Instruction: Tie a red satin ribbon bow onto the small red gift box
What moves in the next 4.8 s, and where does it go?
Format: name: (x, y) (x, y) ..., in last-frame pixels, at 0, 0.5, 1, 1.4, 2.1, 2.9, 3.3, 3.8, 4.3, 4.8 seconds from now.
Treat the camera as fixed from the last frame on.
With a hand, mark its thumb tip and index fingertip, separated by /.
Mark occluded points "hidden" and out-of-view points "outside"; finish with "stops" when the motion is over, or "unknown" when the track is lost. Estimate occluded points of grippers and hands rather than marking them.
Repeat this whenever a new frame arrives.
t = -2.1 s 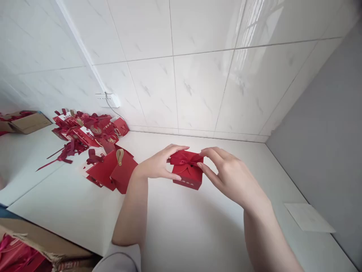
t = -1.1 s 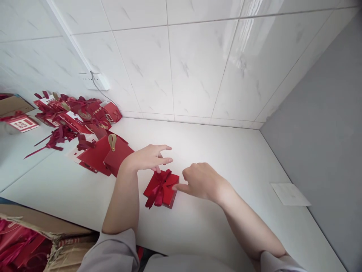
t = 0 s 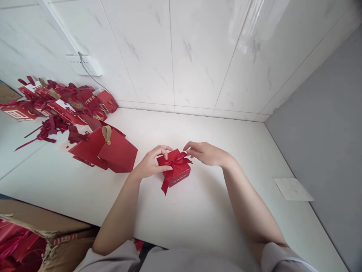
small red gift box with satin ribbon bow: (175, 168) (174, 173) (173, 174) (173, 166) (172, 163) (180, 158) (182, 159) (183, 166) stops
left hand: (173, 167)/(167, 162) (172, 164)/(164, 172) (166, 165)/(158, 172) (164, 152)/(165, 161) (166, 176)/(165, 185) (169, 162)/(164, 171) (168, 165)/(162, 174) (167, 173)/(165, 183) (170, 177)/(173, 184) (173, 171)/(174, 181)
right hand: (189, 149)/(185, 154) (181, 158)/(186, 164) (186, 167)/(189, 166) (185, 156)/(187, 159) (181, 160)/(187, 166) (191, 153)/(196, 161) (192, 155)/(201, 161) (197, 157)/(201, 165) (190, 155)/(201, 166) (194, 157)/(205, 160)

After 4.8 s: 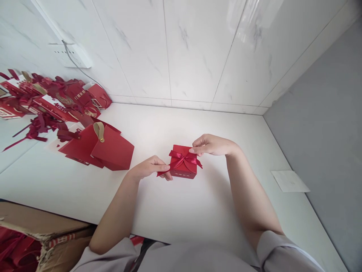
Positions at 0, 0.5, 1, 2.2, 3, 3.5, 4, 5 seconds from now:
small red gift box with satin ribbon bow: (183, 162) (184, 162) (183, 162) (177, 163) (173, 164) (175, 164) stops
left hand: (171, 167)/(172, 178) (172, 170)/(173, 180) (170, 176)/(168, 186) (173, 156)/(168, 162) (166, 150)/(169, 158) (167, 152)/(168, 161) (170, 154)/(169, 163) (169, 156)/(165, 165)

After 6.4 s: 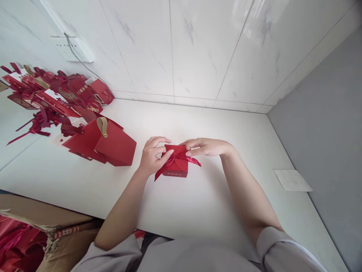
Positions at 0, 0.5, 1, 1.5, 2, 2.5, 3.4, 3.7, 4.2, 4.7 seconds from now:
left hand: (172, 151)/(165, 160) (173, 154)/(166, 160) (170, 149)/(165, 159) (169, 149)/(163, 159) (167, 150)/(159, 157) (171, 149)/(168, 158) (171, 168)/(175, 155) (171, 168)/(172, 158) (172, 166)/(169, 162) (166, 151)/(165, 162)
right hand: (187, 156)/(193, 159) (188, 155)/(193, 158) (189, 153)/(184, 160) (188, 154)/(190, 163) (187, 155)/(188, 163) (183, 144)/(175, 150) (185, 147)/(178, 154) (186, 148)/(179, 156) (185, 148)/(180, 157) (188, 147)/(181, 156)

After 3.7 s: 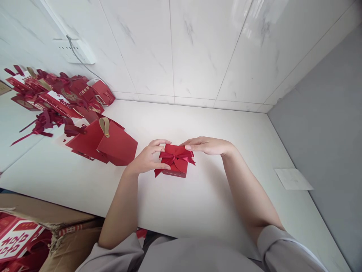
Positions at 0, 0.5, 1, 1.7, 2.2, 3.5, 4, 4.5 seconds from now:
small red gift box with satin ribbon bow: (175, 161) (178, 162) (178, 162) (175, 163) (176, 161) (176, 158) (177, 156) (181, 153)
left hand: (171, 167)/(173, 157) (173, 165)/(170, 161) (167, 150)/(166, 161) (161, 146)/(161, 161) (166, 148)/(170, 159) (170, 150)/(167, 152) (164, 156)/(160, 170) (169, 155)/(171, 162)
right hand: (186, 147)/(179, 155) (186, 147)/(181, 156) (188, 146)/(182, 155) (189, 150)/(184, 159) (188, 149)/(181, 153) (191, 147)/(185, 152) (190, 147)/(191, 153) (191, 145)/(195, 153)

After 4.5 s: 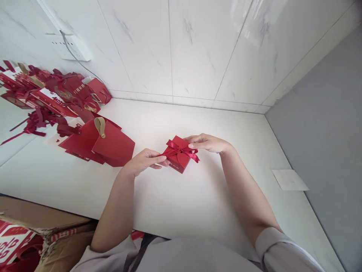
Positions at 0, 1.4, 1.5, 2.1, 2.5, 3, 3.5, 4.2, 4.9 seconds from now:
left hand: (167, 157)/(169, 163) (163, 153)/(163, 164) (164, 155)/(164, 165) (163, 154)/(167, 156) (165, 153)/(166, 163) (167, 155)/(162, 162) (166, 156)/(157, 164) (166, 153)/(157, 160) (164, 154)/(158, 160)
right hand: (190, 147)/(193, 154) (192, 146)/(189, 153) (192, 146)/(187, 151) (191, 144)/(189, 148) (189, 142)/(189, 148) (190, 140)/(187, 145) (189, 142)/(187, 147) (188, 144)/(192, 148) (189, 143)/(189, 147)

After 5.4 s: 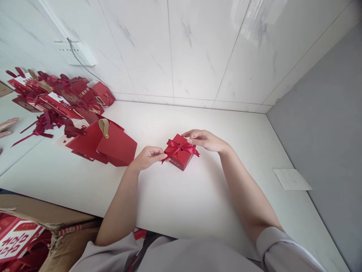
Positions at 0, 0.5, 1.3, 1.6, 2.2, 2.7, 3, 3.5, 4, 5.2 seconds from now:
small red gift box with satin ribbon bow: (180, 152) (179, 152) (177, 154) (179, 155) (180, 158) (180, 157) (180, 159) (181, 159) stops
left hand: (167, 155)/(165, 161) (166, 157)/(164, 162) (161, 143)/(162, 136) (179, 157)/(177, 141) (174, 149)/(166, 156) (175, 148)/(166, 156) (175, 150)/(166, 157) (174, 143)/(176, 153) (177, 146)/(179, 155) (172, 144)/(171, 146)
right hand: (189, 140)/(190, 146) (187, 138)/(188, 143) (196, 143)/(198, 149) (192, 155)/(195, 157) (194, 157)/(204, 162) (196, 159)/(205, 163) (198, 160)/(205, 164) (194, 155)/(201, 158) (192, 140)/(190, 148) (194, 147)/(201, 158)

